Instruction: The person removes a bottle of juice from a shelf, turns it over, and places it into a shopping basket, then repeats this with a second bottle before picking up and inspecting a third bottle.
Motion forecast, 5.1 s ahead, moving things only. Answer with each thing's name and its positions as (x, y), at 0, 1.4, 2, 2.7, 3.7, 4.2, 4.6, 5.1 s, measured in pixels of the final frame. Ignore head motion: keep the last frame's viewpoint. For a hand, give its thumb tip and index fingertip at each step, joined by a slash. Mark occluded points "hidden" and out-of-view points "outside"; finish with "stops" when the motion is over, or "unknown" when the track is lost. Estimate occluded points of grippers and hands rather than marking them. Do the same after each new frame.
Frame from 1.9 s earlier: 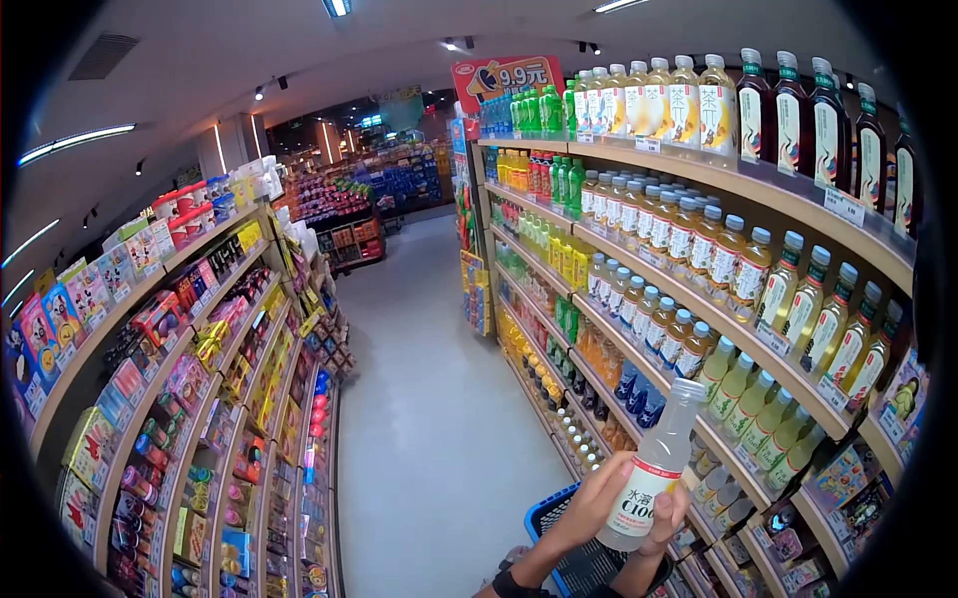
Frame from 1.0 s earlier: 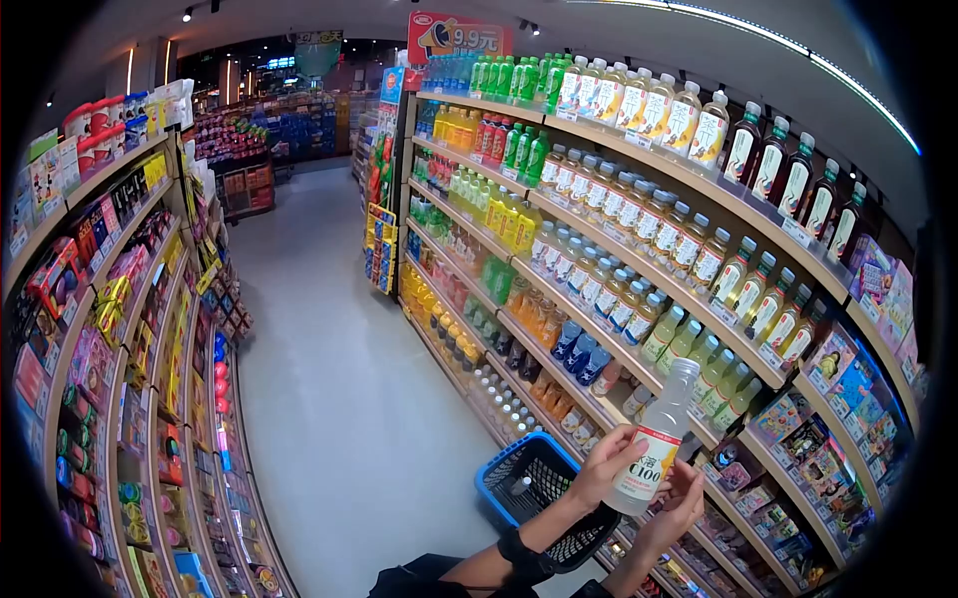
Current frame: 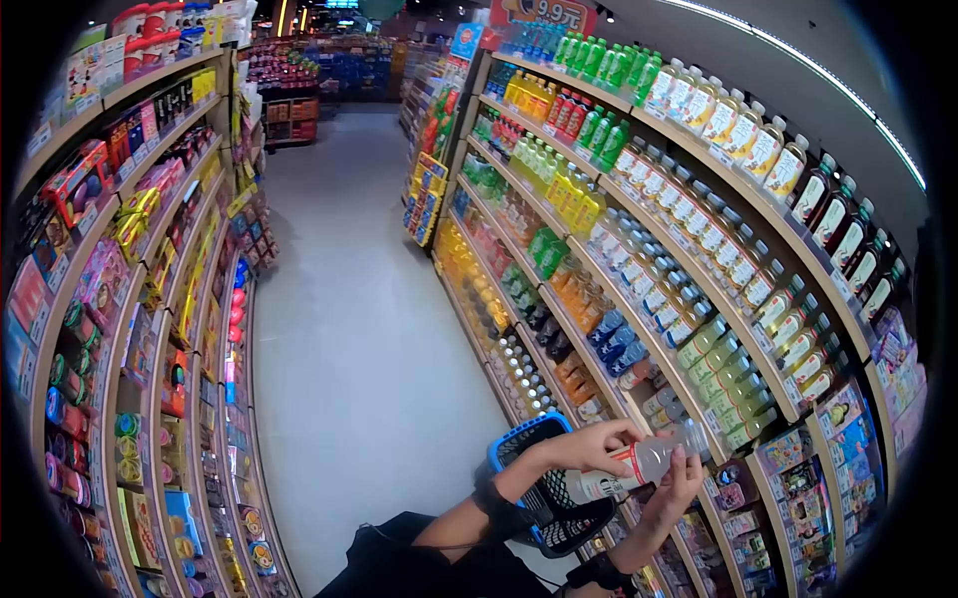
cloudy white C100 juice bottle: (636, 463) (564, 495) (547, 488) (512, 468) stops
left hand: (629, 474)/(642, 445) (563, 495)/(570, 483) (551, 487)/(548, 482) (519, 461)/(517, 469) (574, 415)/(579, 417) unknown
right hand: (682, 445)/(676, 433) (582, 486)/(581, 486) (556, 481)/(555, 483) (512, 468)/(513, 467) (595, 449)/(595, 451) unknown

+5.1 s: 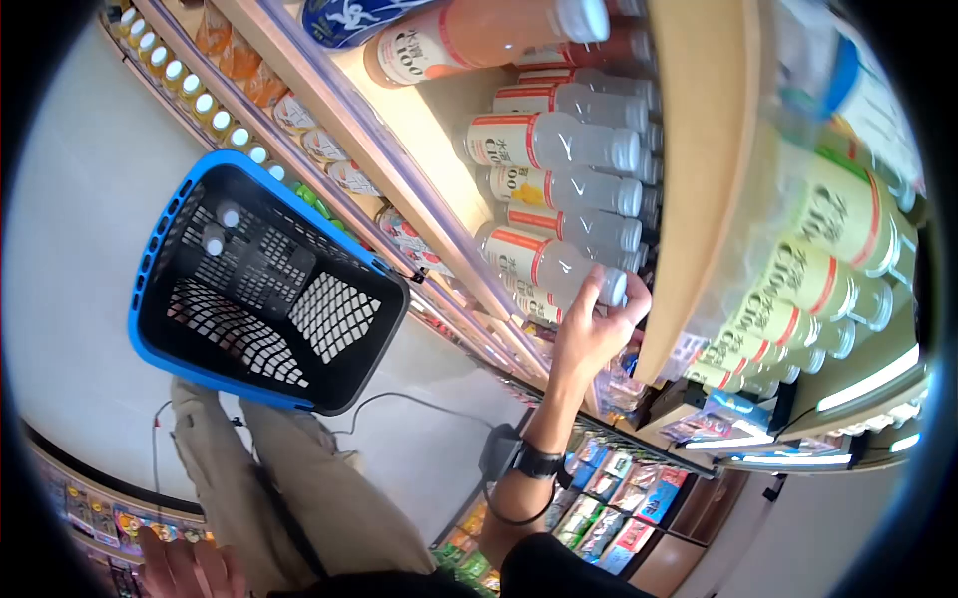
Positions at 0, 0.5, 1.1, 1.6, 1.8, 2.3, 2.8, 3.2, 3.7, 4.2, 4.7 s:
cloudy white C100 juice bottle: (548, 266) (547, 296) outside hidden hidden hidden hidden hidden hidden hidden hidden
right hand: (599, 271)/(622, 274) (593, 346)/(615, 339) outside unknown

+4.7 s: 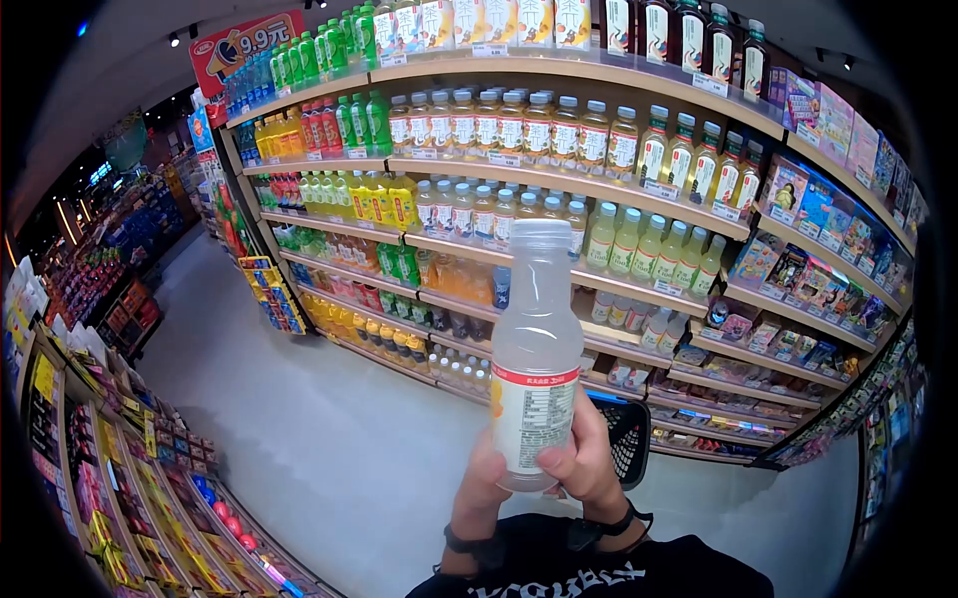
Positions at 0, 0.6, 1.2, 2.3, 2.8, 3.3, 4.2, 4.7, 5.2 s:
cloudy white C100 juice bottle: (536, 359) (492, 382) (478, 400) (463, 393) (464, 383) (470, 377) (486, 370) (564, 371) (570, 407)
left hand: (488, 456)/(535, 400) (451, 479)/(503, 414) (433, 502)/(483, 431) (400, 469)/(453, 423) (395, 459)/(465, 408) (416, 450)/(480, 406) (434, 418)/(504, 408) (543, 468)/(532, 405) (541, 490)/(509, 422)
right hand: (532, 454)/(532, 373) (498, 495)/(505, 394) (491, 522)/(495, 410) (457, 518)/(467, 407) (468, 493)/(473, 398) (471, 486)/(482, 392) (463, 479)/(501, 398) (563, 437)/(577, 367) (612, 418)/(554, 380)

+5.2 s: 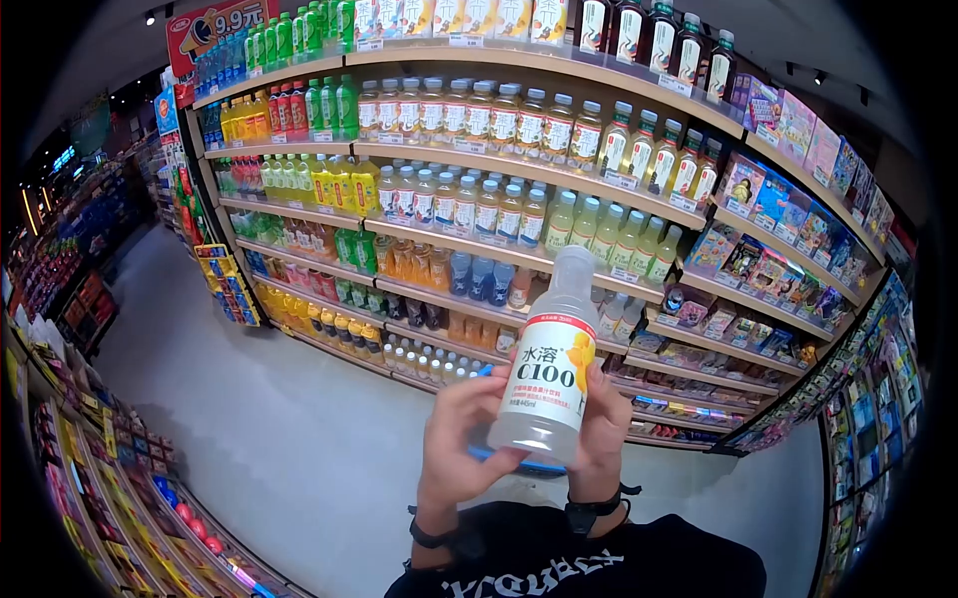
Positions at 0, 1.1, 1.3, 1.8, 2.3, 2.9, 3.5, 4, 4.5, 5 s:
cloudy white C100 juice bottle: (552, 359) (528, 346) (522, 344) (560, 328) (561, 314) (582, 254) (481, 321) (502, 413) (546, 433) (514, 442)
left hand: (530, 446)/(494, 375) (525, 410)/(488, 335) (516, 399)/(480, 327) (552, 402)/(524, 323) (591, 374)/(574, 310) (612, 317)/(589, 276) (537, 337)/(498, 325) (530, 403)/(515, 409) (545, 433)/(537, 438) (518, 437)/(508, 437)
right hand: (596, 365)/(533, 337) (563, 316)/(521, 307) (556, 312)/(516, 303) (559, 333)/(560, 300) (588, 304)/(594, 279) (634, 246)/(635, 232) (528, 275)/(518, 267) (504, 390)/(508, 391) (538, 408)/(540, 419) (516, 431)/(523, 431)

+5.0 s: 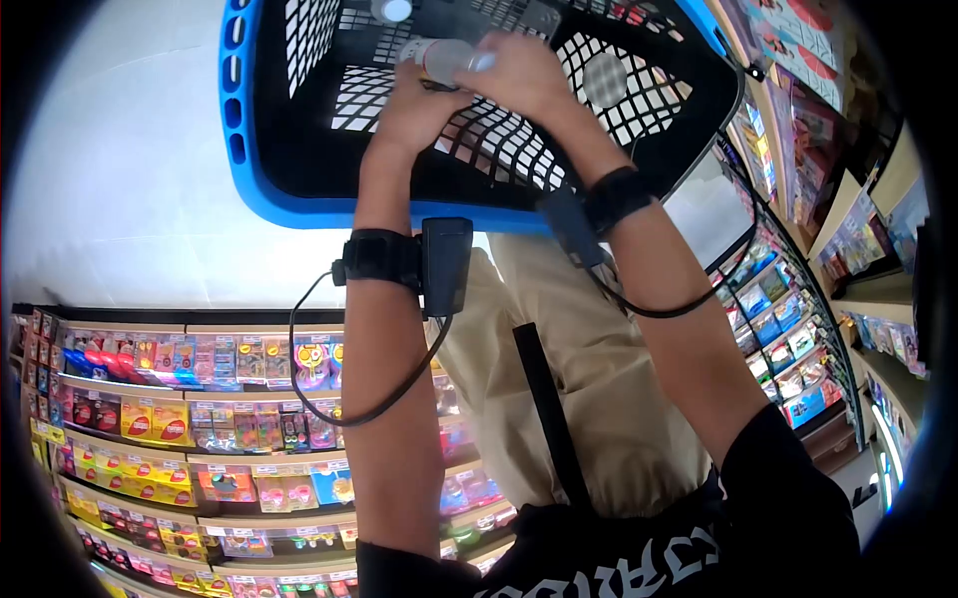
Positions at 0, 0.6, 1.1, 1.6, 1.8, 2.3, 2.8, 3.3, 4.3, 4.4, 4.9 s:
cloudy white C100 juice bottle: (446, 61) (380, 59) (384, 45) (384, 41) (384, 41) (384, 41) (384, 41) (384, 41) (384, 41) (384, 41) hidden
left hand: (465, 97)/(428, 67) (372, 87)/(383, 80) (386, 74)/(399, 67) (471, 37)/(487, 22) (495, 41)/(519, 21) (859, 235)/(872, 187) unknown
right hand: (460, 67)/(484, 56) (387, 71)/(410, 60) (399, 51)/(397, 48) (618, 41)/(604, 27) (788, 132)/(792, 108) unknown

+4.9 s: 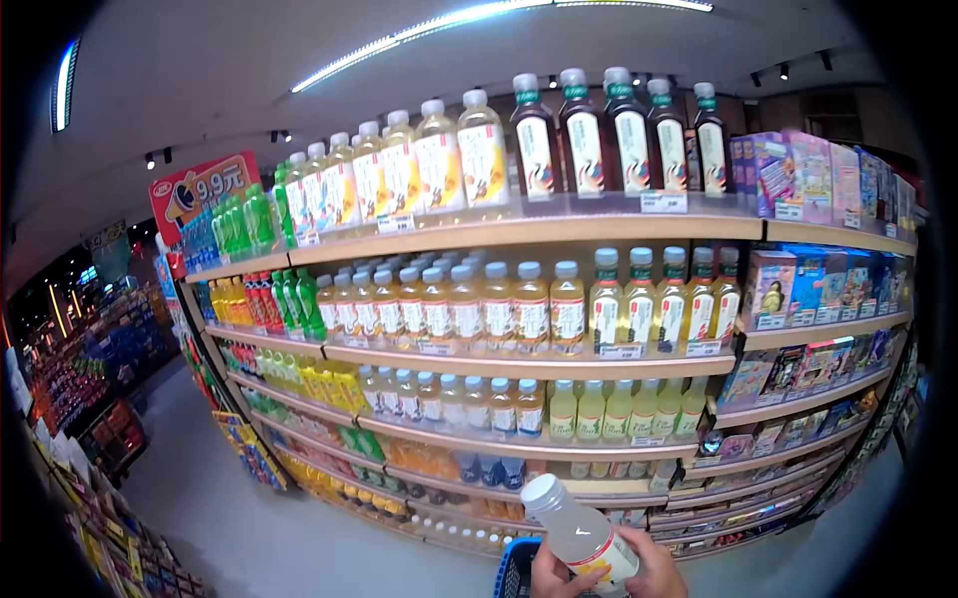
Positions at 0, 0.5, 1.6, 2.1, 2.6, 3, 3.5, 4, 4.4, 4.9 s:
cloudy white C100 juice bottle: (581, 538) (652, 578) (692, 548) (709, 518) (729, 481) (743, 470) (746, 469) (754, 460) (774, 442) (799, 426)
left hand: (600, 566)/(587, 529) outside (714, 587)/(665, 566) (724, 556)/(675, 540) (743, 535)/(700, 516) (753, 525)/(717, 503) (757, 523)/(717, 503) (768, 510)/(727, 494) (787, 492)/(747, 473) (810, 473)/(778, 451)
right hand: (611, 577)/(624, 520) outside/(608, 596) (727, 577)/(674, 557) (744, 541)/(697, 520) (762, 500)/(723, 477) (780, 481)/(743, 462) (781, 481)/(747, 460) (785, 474)/(754, 452) (802, 456)/(775, 436) (823, 443)/(802, 426)

